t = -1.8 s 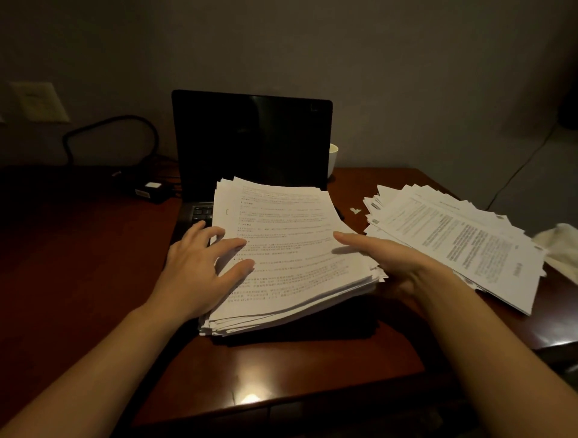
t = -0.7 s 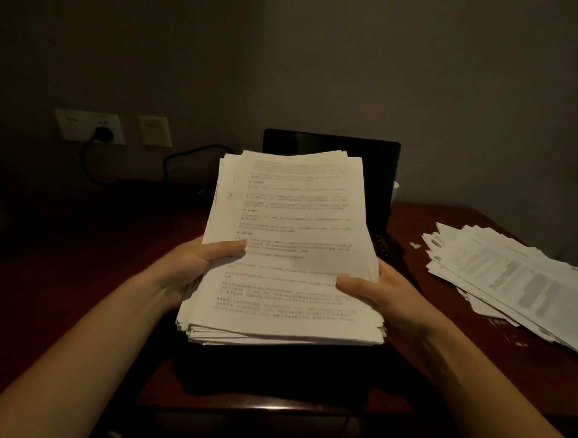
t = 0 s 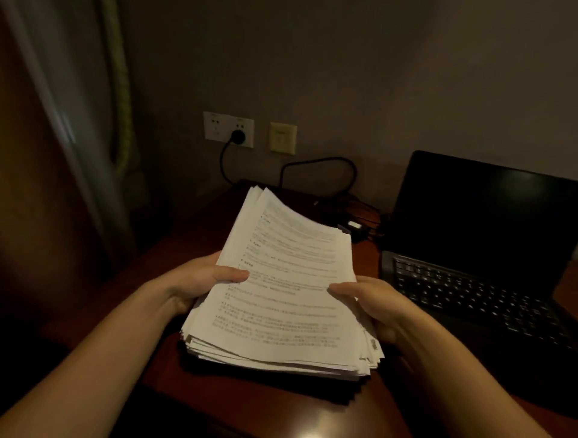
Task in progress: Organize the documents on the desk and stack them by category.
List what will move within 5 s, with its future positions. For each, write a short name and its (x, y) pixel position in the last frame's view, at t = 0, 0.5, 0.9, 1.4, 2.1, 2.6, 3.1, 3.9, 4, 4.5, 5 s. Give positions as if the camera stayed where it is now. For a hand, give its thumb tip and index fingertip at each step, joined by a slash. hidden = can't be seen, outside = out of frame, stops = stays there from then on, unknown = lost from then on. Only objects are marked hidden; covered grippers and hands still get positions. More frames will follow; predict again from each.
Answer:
thick stack of printed papers: (287, 289) (313, 211) (311, 209) (310, 210) (304, 199) (310, 199) (307, 205) (313, 224) (301, 228) (277, 247) (284, 231)
left hand: (251, 280)/(259, 252) (270, 212)/(257, 194) (268, 190)/(238, 162) (277, 156)/(240, 135) (261, 168)/(256, 171) (285, 218)/(276, 199) (277, 228)/(265, 207) (241, 172)/(157, 107) (240, 184)/(220, 141) (222, 234)/(212, 221) (235, 246)/(226, 234)
right hand: (329, 289)/(319, 284) (350, 235)/(371, 203) (362, 207)/(377, 181) (368, 174)/(388, 143) (336, 192)/(353, 170) (317, 224)/(332, 208) (323, 247)/(335, 225) (322, 199)/(318, 180) (314, 200)/(311, 182) (355, 205)/(355, 185) (330, 266)/(342, 244)

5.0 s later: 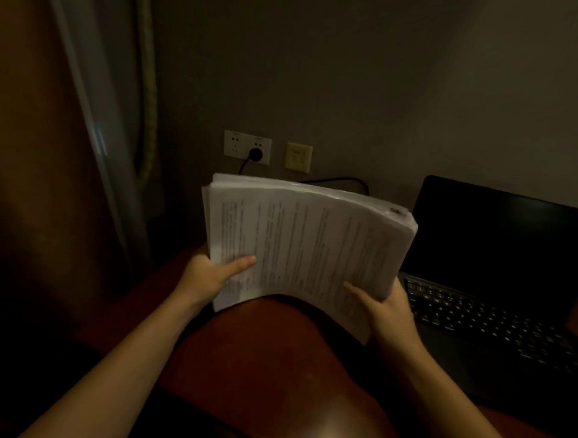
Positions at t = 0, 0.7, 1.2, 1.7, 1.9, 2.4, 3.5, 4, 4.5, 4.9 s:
thick stack of printed papers: (303, 248) (308, 248) (310, 242) (310, 246) (307, 248) (305, 209) (313, 225) (302, 210) (278, 219) (256, 276)
left hand: (255, 261)/(247, 249) (240, 243)/(229, 223) (232, 163)/(219, 155) (251, 249)/(241, 225) (254, 251)/(244, 236) (253, 197)/(247, 182) (282, 205)/(258, 189) (277, 230)/(267, 217) (263, 215)/(259, 218) (221, 259)/(220, 230)
right hand: (346, 284)/(358, 263) (356, 280)/(371, 258) (416, 201)/(394, 208) (358, 256)/(378, 233) (352, 267)/(363, 252) (374, 231)/(382, 204) (342, 223)/(344, 213) (323, 239)/(332, 228) (304, 230)/(310, 215) (303, 268)/(319, 240)

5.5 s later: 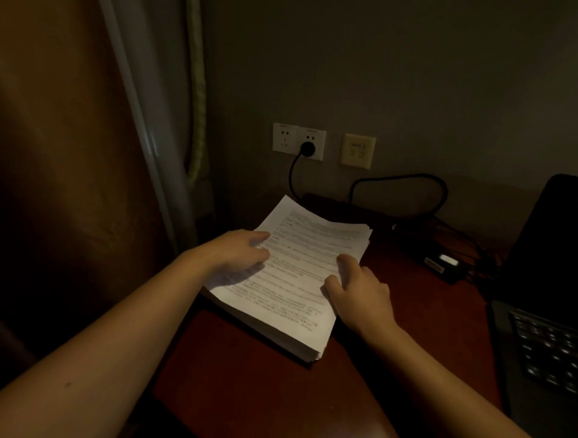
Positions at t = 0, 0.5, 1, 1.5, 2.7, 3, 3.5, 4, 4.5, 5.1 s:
thick stack of printed papers: (291, 271) (290, 268) (295, 259) (301, 256) stops
stapled printed document: hidden hidden hidden hidden hidden hidden hidden hidden outside (511, 408)
left hand: (266, 256)/(268, 230) (264, 251)/(267, 226) (343, 280)/(326, 235) outside outside outside outside outside outside outside
right hand: (328, 275)/(339, 256) (322, 268)/(335, 248) (365, 285)/(390, 255) outside outside outside outside unknown

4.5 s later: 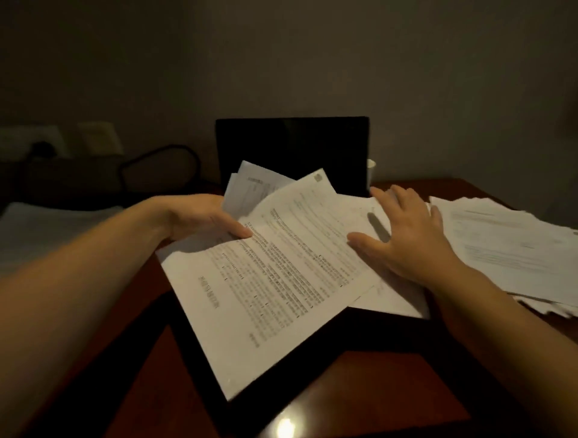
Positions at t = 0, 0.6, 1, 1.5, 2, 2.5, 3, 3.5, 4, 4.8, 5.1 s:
stapled printed document: (266, 280) (163, 286) (172, 282) (197, 282) (200, 275) (189, 275) (200, 264) (195, 262) (183, 262) (189, 253) (185, 256)
bunch of stapled printed sheets: (361, 244) (245, 302) (262, 299) (244, 329) (260, 278) (240, 322) stops
left hand: (248, 237)/(260, 230) (233, 296)/(246, 268) (261, 289)/(266, 261) (240, 296)/(253, 265) (250, 326)/(250, 269) (256, 322)/(245, 258) (253, 311)/(258, 256) (238, 294)/(238, 242) (244, 282)/(231, 227) (223, 270)/(238, 234) (226, 275)/(223, 221)
right hand: (351, 231)/(372, 184) (283, 243)/(290, 223) (280, 250)/(287, 231) (283, 268)/(286, 260) (278, 267)/(285, 228) (282, 267)/(286, 246) (257, 287)/(270, 233) (271, 271)/(275, 235) (258, 285)/(270, 223) (273, 273)/(280, 217) (283, 267)/(284, 226)

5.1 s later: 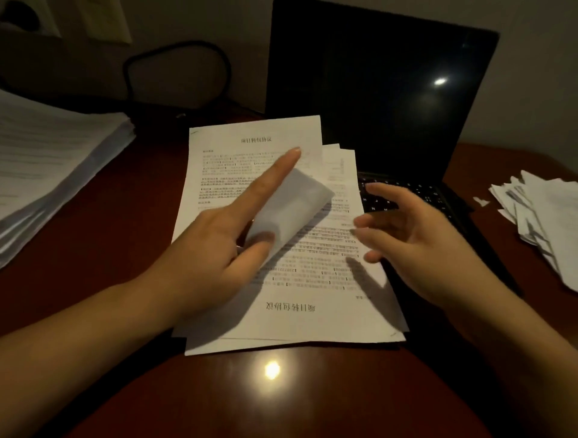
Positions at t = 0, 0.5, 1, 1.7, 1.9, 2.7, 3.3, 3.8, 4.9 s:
stapled printed document: (253, 194) (254, 196) (255, 214) (274, 196) (261, 201) (243, 209) (183, 228) (206, 179) (163, 113)
bunch of stapled printed sheets: (307, 271) (307, 271) (324, 274) (397, 193) (384, 183) outside (303, 231) (268, 296) (274, 234)
left hand: (277, 232)/(296, 146) (269, 226)/(312, 192) (309, 317)/(318, 206) (210, 169)/(192, 171) (210, 180)/(220, 180) (196, 190)/(210, 182) (129, 116)/(203, 149) (181, 152)/(225, 172) (179, 145)/(201, 148)
right hand: (353, 232)/(360, 175) (382, 212)/(385, 191) (385, 297)/(388, 249) (406, 248)/(398, 223) (404, 228)/(398, 209) (444, 121)/(420, 113) (388, 199)/(373, 199) (272, 184)/(251, 164) (344, 165)/(324, 181)

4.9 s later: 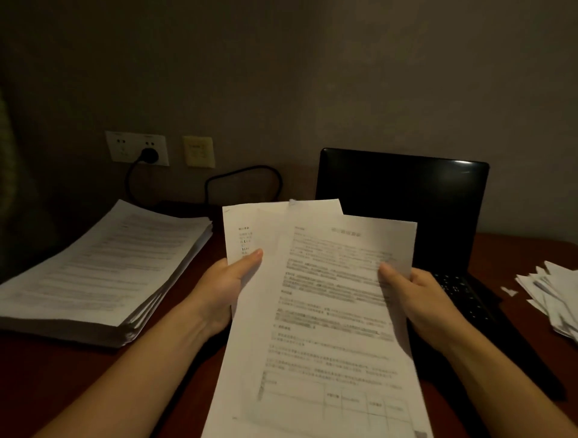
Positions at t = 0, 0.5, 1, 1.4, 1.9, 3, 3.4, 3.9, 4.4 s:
stapled printed document: (253, 230) (260, 212) (321, 97) (243, 167) hidden hidden hidden hidden hidden
bunch of stapled printed sheets: (330, 321) (326, 320) (339, 229) (352, 218) (339, 225) (112, 252) (97, 264) (111, 260) (166, 248)
left hand: (262, 252)/(274, 252) (265, 246)/(277, 247) (278, 237)/(275, 225) (287, 245)/(277, 220) (282, 257)/(283, 240) (91, 251)/(86, 207) (76, 259)/(86, 245) (146, 246)/(143, 222) (361, 275)/(362, 253)
right hand: (380, 265)/(364, 275) (368, 267)/(359, 273) (371, 259)/(366, 248) (375, 261)/(384, 237) (365, 267)/(364, 254) (169, 254)/(177, 240) (145, 272)/(156, 264) (190, 261)/(202, 246) (401, 286)/(404, 276)

